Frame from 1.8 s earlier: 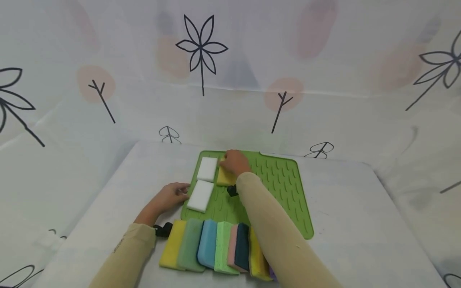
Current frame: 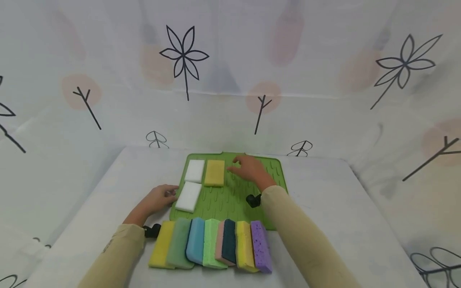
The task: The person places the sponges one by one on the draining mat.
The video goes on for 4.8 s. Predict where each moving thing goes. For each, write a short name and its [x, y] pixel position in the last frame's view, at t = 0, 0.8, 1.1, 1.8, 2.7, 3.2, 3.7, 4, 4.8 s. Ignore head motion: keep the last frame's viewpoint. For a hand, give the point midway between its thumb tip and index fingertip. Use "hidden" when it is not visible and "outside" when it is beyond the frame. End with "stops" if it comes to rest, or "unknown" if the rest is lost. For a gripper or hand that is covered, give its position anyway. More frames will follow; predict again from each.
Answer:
purple porous sponge: [261, 246] [261, 246] [261, 246] [261, 246] [263, 248] [263, 249] [263, 248] [261, 241] [256, 220]
right hand: [236, 167] [244, 186] [248, 195] [256, 213] [260, 229] [262, 228] [263, 227] [263, 220] [256, 201]

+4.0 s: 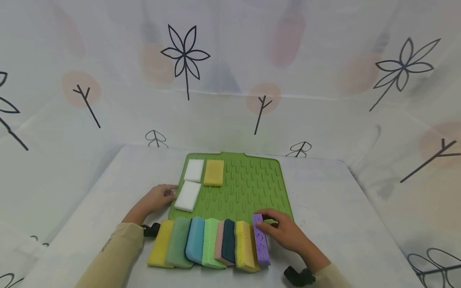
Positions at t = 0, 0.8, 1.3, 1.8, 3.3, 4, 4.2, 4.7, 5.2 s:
purple porous sponge: [261, 240] [256, 220] [247, 206] [236, 199] [217, 200] [213, 199] stops
right hand: [262, 220] [255, 201] [246, 189] [234, 182] [213, 188] [214, 188] [213, 189] [212, 190] [213, 185]

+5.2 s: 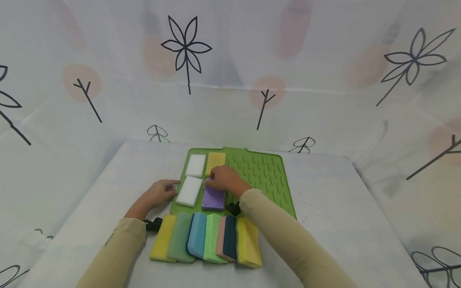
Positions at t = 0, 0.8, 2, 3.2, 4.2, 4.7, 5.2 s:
bright yellow notched sponge: [249, 242] [249, 242] [249, 242] [249, 242] [253, 239] [257, 232] [260, 227]
right hand: [214, 181] [222, 182] [241, 200] [244, 222] [251, 218] [254, 211] [257, 204]

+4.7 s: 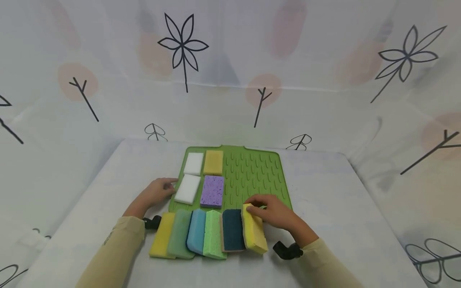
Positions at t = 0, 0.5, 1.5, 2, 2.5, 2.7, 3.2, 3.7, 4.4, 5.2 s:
bright yellow notched sponge: [254, 229] [257, 223] [247, 189] [240, 177] [235, 170] [235, 168] [235, 167] stops
right hand: [251, 208] [254, 201] [246, 170] [241, 160] [238, 155] [239, 152] [237, 151] [234, 152] [235, 152] [239, 159]

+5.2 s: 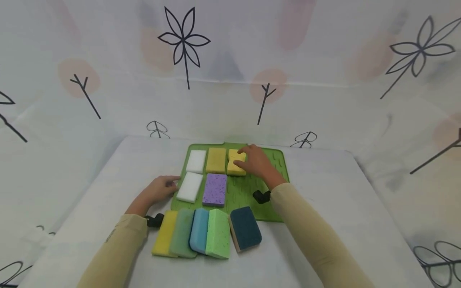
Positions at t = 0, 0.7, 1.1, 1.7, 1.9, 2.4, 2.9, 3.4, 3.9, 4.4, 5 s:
pink sponge with dark teal scouring pad: [245, 229] [245, 229] [245, 229] [245, 229] [245, 230] [246, 230] [248, 223] [246, 208] [245, 199] [242, 193] [240, 192]
right hand: [242, 158] [243, 183] [242, 198] [238, 217] [237, 219] [238, 220] [242, 211] [241, 196] [240, 187] [237, 182] [236, 181]

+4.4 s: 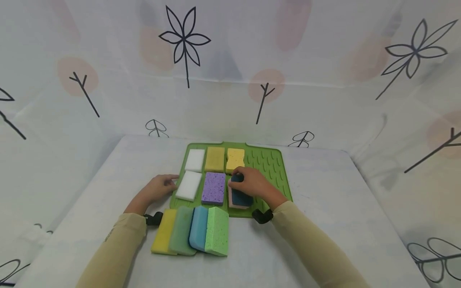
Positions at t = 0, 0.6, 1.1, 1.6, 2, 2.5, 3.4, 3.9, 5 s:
light green porous sponge: [217, 231] [217, 231] [217, 231] [217, 231] [217, 231] [217, 231] [218, 231] [218, 232] [230, 212]
right hand: [236, 180] [235, 179] [235, 180] [236, 179] [238, 182] [233, 197] [219, 213] [217, 215] [231, 195]

